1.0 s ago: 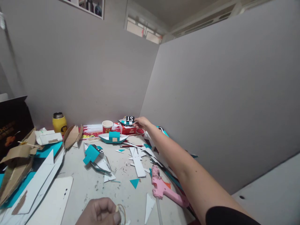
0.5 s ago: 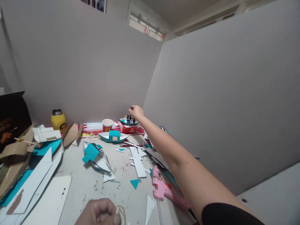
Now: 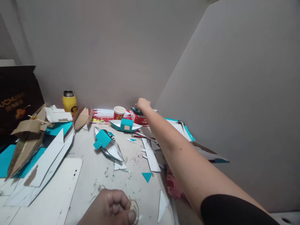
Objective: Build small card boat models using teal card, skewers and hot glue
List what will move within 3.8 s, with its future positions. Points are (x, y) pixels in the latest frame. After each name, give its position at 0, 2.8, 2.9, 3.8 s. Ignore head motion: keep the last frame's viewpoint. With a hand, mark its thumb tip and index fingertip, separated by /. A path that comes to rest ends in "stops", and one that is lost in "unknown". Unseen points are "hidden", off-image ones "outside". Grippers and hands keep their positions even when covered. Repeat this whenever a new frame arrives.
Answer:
wooden skewer with string loop: (133, 211) hidden (148, 130) (130, 103)
right hand: (135, 104)/(138, 103) (135, 96)/(135, 95) (135, 97)/(135, 95) (139, 97)/(138, 97)

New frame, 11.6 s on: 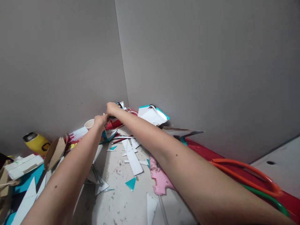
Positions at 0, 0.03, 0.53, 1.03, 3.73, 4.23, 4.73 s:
card boat with black lettered canopy: (119, 107) (119, 107) (115, 114) (115, 115) (114, 114) (117, 113) (117, 113)
wooden skewer with string loop: hidden hidden hidden hidden (96, 116) (86, 161) (120, 219)
right hand: (105, 112)/(107, 111) (105, 112)/(107, 111) (110, 112)/(107, 111) (109, 111)/(107, 111) (110, 108)/(109, 107) (94, 123)/(95, 119) (99, 128)/(100, 125)

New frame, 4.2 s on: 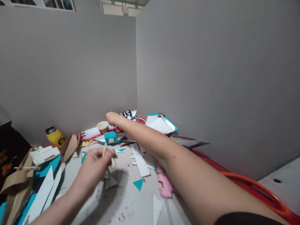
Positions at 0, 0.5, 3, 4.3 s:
short skewer with teal card piece: hidden hidden (137, 106) (130, 111)
wooden skewer with string loop: (105, 153) (130, 209) hidden (128, 213)
left hand: (116, 150)/(116, 159) (144, 209)/outside unknown
right hand: (106, 123)/(108, 120) (109, 129)/(110, 126) (132, 107)/(133, 106) (128, 104)/(129, 104)

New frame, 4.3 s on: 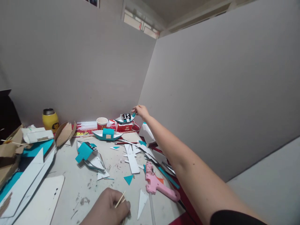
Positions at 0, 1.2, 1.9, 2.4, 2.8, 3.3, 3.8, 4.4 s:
wooden skewer with string loop: (120, 200) (121, 201) (121, 201) (122, 201) (122, 200) (106, 197) (109, 195) (116, 201)
left hand: (133, 203)/(126, 219) (133, 200)/(130, 219) (132, 202)/(130, 220) (132, 203)/(130, 219) (132, 201)/(129, 217) (118, 174)/(122, 183) (118, 172)/(123, 176) (119, 168)/(126, 170)
right hand: (132, 106)/(132, 107) (128, 113)/(129, 113) (128, 113)/(129, 113) (128, 113)/(130, 113) (133, 108)/(134, 111) (130, 167)/(128, 166) (125, 184)/(128, 184) (113, 200)/(117, 208)

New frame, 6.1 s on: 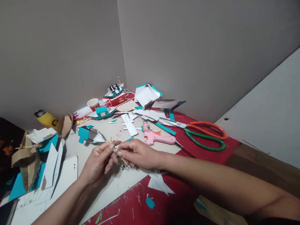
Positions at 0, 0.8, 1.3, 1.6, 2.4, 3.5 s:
wooden skewer with string loop: (119, 154) (118, 154) (118, 159) (121, 167) (124, 156) (114, 147)
left hand: (114, 143)/(120, 142) (117, 146)/(124, 145) (118, 150)/(124, 151) (122, 154)/(129, 159) (128, 159)/(126, 173) (113, 151)/(118, 150)
right hand: (118, 153)/(121, 160) (121, 143)/(124, 143) (126, 153)/(125, 154) (131, 167)/(129, 165) (125, 163)/(123, 157) (123, 155)/(123, 152)

